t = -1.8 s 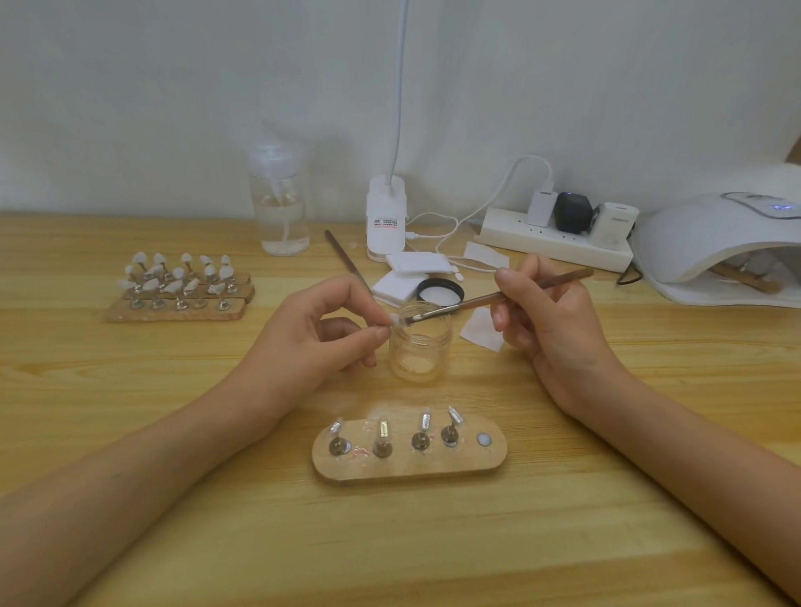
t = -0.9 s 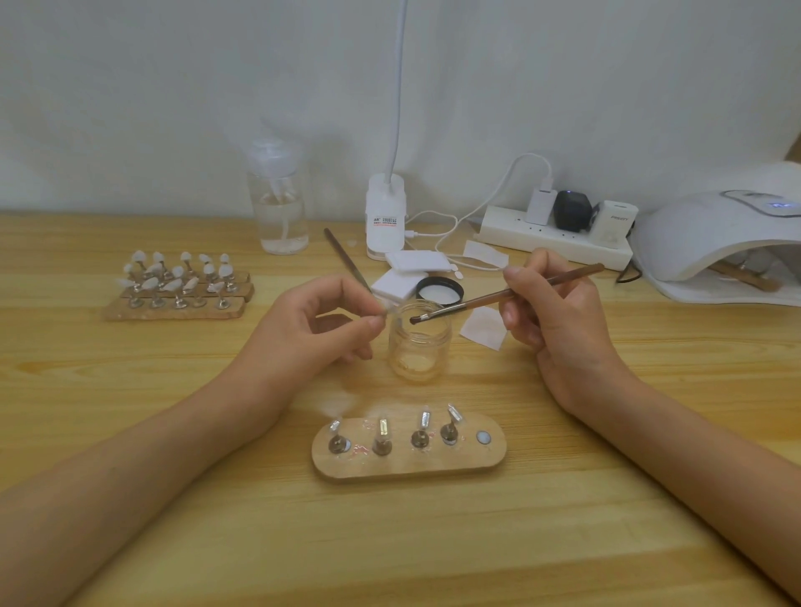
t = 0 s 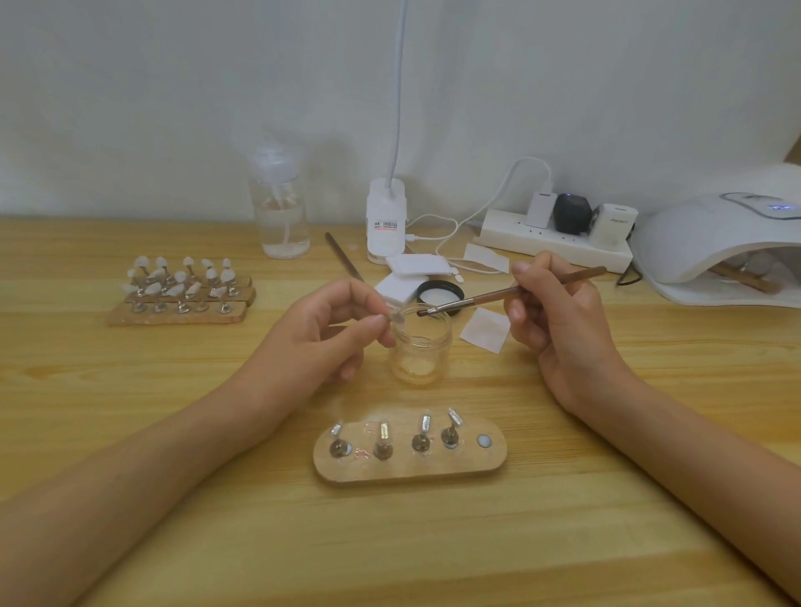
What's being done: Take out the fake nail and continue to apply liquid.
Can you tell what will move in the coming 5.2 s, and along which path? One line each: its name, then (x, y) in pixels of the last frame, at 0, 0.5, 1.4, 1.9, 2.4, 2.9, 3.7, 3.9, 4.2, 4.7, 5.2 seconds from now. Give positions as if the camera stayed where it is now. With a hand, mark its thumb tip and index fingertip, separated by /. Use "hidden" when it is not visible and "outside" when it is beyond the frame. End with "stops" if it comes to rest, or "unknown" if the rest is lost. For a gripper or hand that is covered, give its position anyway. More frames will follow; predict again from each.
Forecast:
brown nail brush: (511, 292) (506, 290) (492, 294) (497, 293) (492, 295) (497, 296) (500, 294) (490, 299) (494, 294) stops
left hand: (383, 319)/(389, 319) (389, 326)/(386, 325) (397, 331)/(390, 326) (397, 330)/(388, 327) (396, 329)/(388, 327) (398, 335)/(386, 330) (399, 338)/(385, 331) (402, 341)/(387, 333) (405, 349)/(387, 335) (410, 352)/(388, 337) (411, 355)/(391, 339)
right hand: (510, 262)/(534, 291) (505, 260)/(532, 289) (498, 263)/(513, 291) (502, 263)/(517, 289) (498, 263)/(513, 290) (496, 266)/(517, 292) (500, 265)/(518, 291) (493, 268)/(510, 295) (499, 265)/(515, 291) stops

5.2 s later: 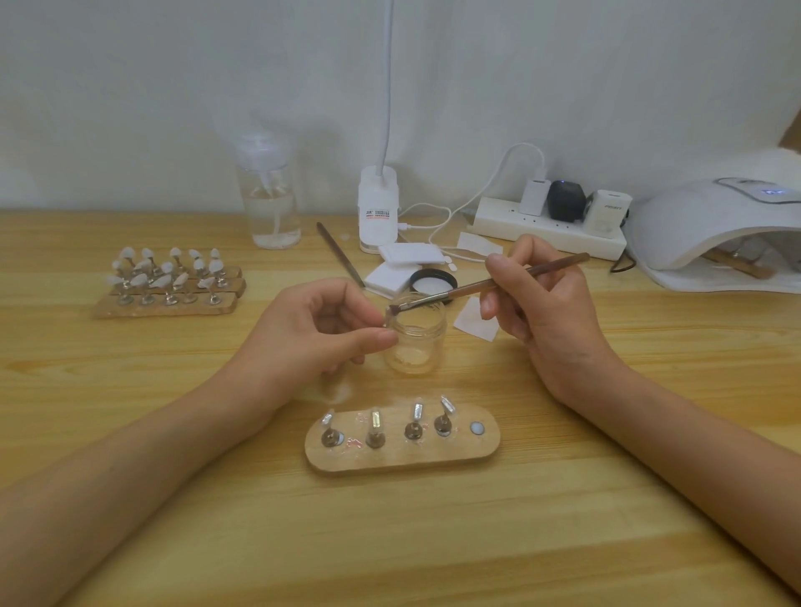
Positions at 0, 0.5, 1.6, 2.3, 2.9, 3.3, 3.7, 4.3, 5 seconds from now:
brown nail brush: (489, 283) (498, 279) (498, 276) (499, 280) (488, 282) (486, 285) (490, 280) (492, 283) (550, 271)
left hand: (403, 342)/(383, 327) (403, 342)/(386, 329) (395, 332)/(380, 322) (392, 325)/(377, 321) (391, 320)/(379, 316) (390, 320)/(384, 312) (390, 320)/(380, 313) (388, 319)/(376, 312) (391, 323)/(381, 318)
right hand: (488, 252)/(508, 276) (498, 246)/(517, 273) (498, 245)/(519, 275) (497, 247)/(521, 277) (490, 249)/(510, 278) (484, 251)/(508, 278) (489, 249)/(511, 276) (489, 252)/(510, 278) (542, 244)/(569, 266)

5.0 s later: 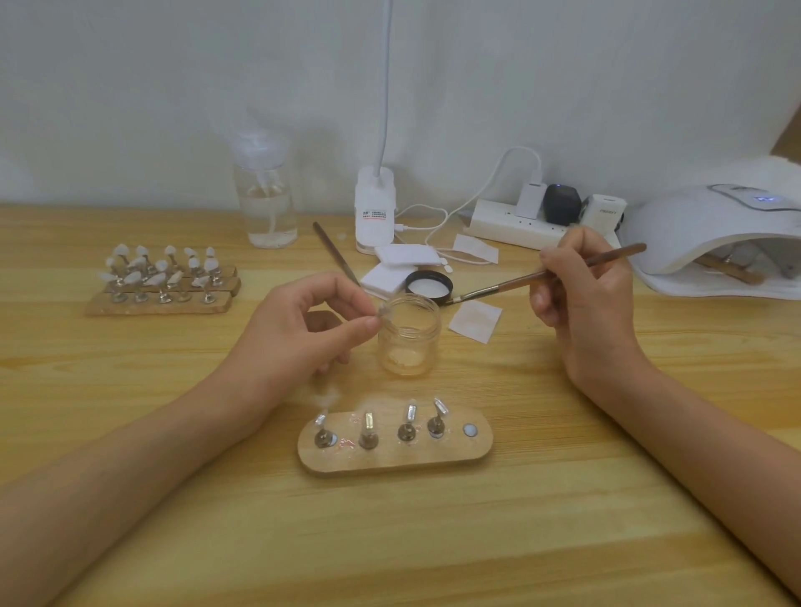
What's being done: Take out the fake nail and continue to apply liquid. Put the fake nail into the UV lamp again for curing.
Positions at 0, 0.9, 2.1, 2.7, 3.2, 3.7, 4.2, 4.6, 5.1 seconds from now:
brown nail brush: (543, 274) (600, 187) (561, 415) stops
clear fake nail on metal stand: (383, 314) (384, 307) (403, 323) (413, 306) (496, 408) (742, 321) stops
oval wooden nail holder: (396, 439) (396, 439) (396, 439) (396, 439) (396, 439) (392, 443) (705, 330) (690, 309) (687, 305)
left hand: (384, 324)/(375, 319) (377, 316)/(369, 310) (372, 345)/(351, 320) (364, 309)/(346, 301) (349, 281)/(352, 322) (343, 281)/(342, 323) (484, 411)/(473, 439) (702, 378)/(688, 339) (679, 369)/(682, 328)
right hand: (536, 247)/(562, 270) (596, 165)/(598, 179) (386, 328)/(368, 300) (353, 325)/(367, 314) (456, 433)/(481, 427) (454, 478)/(443, 415) (749, 375)/(759, 326) (717, 336)/(734, 308) (743, 282)/(751, 275)

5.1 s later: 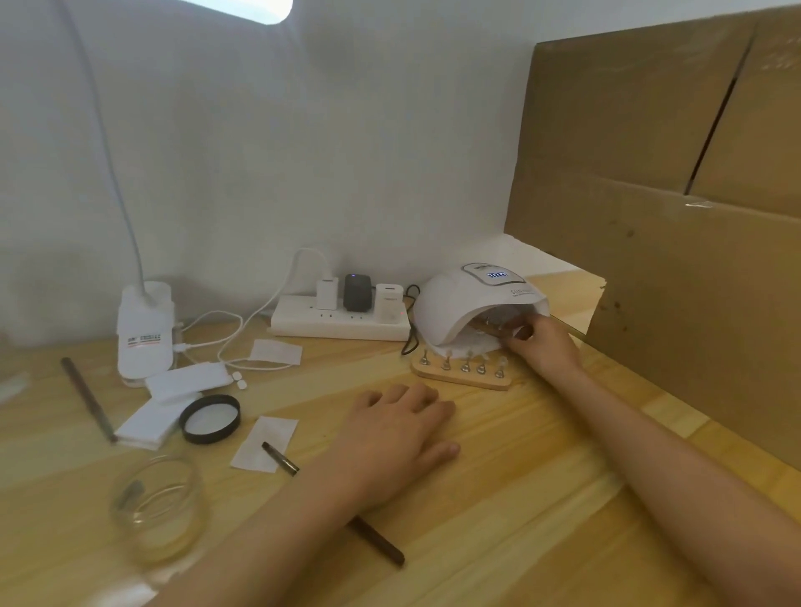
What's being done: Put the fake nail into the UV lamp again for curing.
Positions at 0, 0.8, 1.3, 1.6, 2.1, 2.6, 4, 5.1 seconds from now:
oval wooden nail holder: (462, 372) (462, 372) (462, 372) (462, 372) (462, 372) (462, 372) (480, 369) (495, 329)
narrow wooden nail holder: (498, 330) (585, 345) (557, 331) (558, 325) (559, 328) (559, 328) hidden hidden
right hand: (502, 336)/(507, 329) (590, 361)/(609, 367) (559, 337)/(571, 343) (569, 344)/(569, 337) (561, 336)/(581, 337) (554, 337)/(554, 337) (519, 389)/(510, 362) (492, 273)/(483, 263)

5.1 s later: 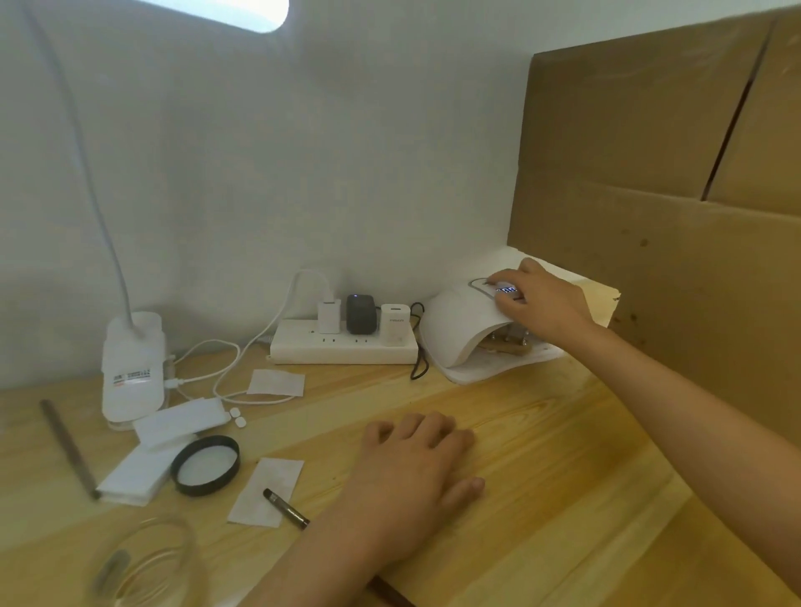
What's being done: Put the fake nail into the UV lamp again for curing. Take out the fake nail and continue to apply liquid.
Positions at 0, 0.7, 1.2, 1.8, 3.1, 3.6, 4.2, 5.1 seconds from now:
brown nail brush: (305, 523) (305, 523) (305, 523) (305, 523) (352, 490) (304, 395) (218, 462) (279, 439)
white fake nail on metal stand: hidden hidden outside outside outside outside (25, 575) (72, 581)
left hand: (480, 471)/(479, 420) (476, 470)/(469, 424) outside outside outside outside (38, 585)/(29, 585) (81, 588)/(54, 594)
right hand: (501, 287)/(490, 277) (466, 394)/(451, 400) outside outside (353, 490)/(295, 546) (306, 372)/(276, 404) (185, 473)/(182, 481) (273, 427)/(273, 436)

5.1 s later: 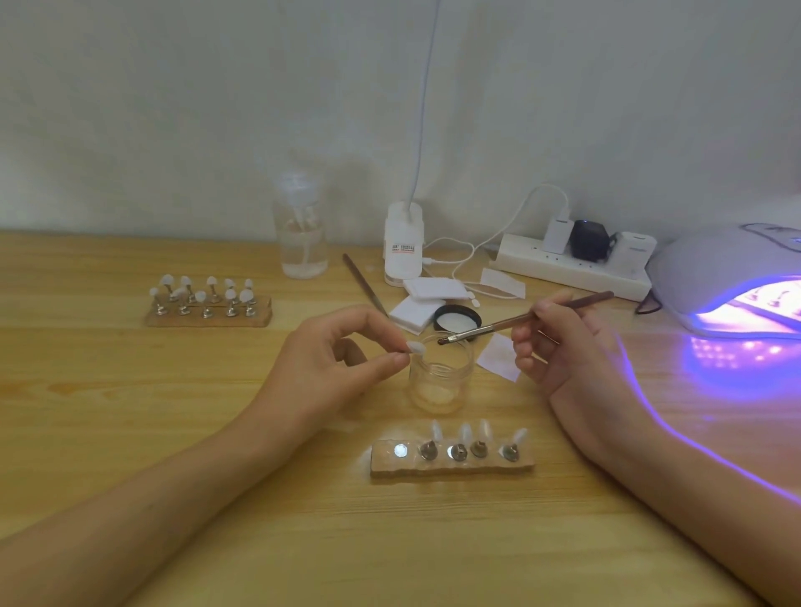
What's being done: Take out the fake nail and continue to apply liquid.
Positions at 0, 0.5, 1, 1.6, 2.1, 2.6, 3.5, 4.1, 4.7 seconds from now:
brown nail brush: (526, 318) (515, 321) (511, 318) (515, 317) (517, 318) (508, 317) (518, 316) (519, 315) (525, 318)
right hand: (532, 303)/(536, 308) (521, 305)/(526, 311) (522, 302)/(526, 311) (522, 299)/(527, 308) (524, 301)/(529, 309) (519, 300)/(519, 309) (525, 297)/(527, 309) stops

